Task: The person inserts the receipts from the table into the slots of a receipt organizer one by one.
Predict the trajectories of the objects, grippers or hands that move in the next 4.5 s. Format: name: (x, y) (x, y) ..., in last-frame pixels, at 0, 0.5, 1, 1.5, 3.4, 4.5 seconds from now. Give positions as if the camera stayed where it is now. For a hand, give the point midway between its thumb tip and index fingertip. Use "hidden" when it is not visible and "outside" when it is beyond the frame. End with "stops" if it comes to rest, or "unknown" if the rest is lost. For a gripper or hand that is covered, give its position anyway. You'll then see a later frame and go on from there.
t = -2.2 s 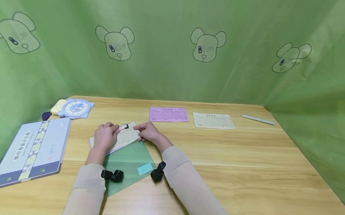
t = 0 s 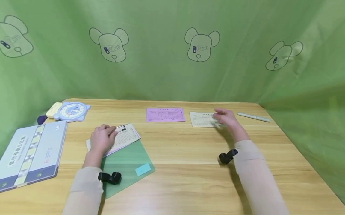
cream paper receipt: (209, 120) (209, 120) (210, 120) (209, 120) (210, 122) (163, 126)
right hand: (221, 112) (233, 117) (230, 119) (230, 119) (235, 122) (190, 123)

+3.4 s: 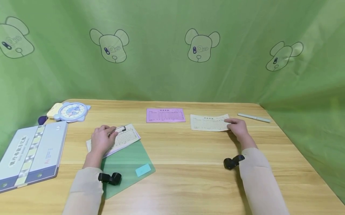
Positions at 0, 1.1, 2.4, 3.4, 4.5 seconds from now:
cream paper receipt: (210, 123) (163, 126) (125, 144) (118, 141) (117, 139)
right hand: (235, 122) (190, 124) (152, 135) (145, 135) (142, 132)

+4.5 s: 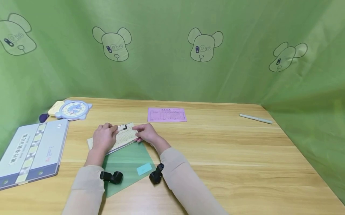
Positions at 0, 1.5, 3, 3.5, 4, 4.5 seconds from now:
purple paper receipt: (167, 115) (167, 115) (169, 116) (168, 119) (166, 117) (150, 132)
right hand: (143, 131) (187, 111) (188, 114) (192, 116) (189, 117) (177, 125)

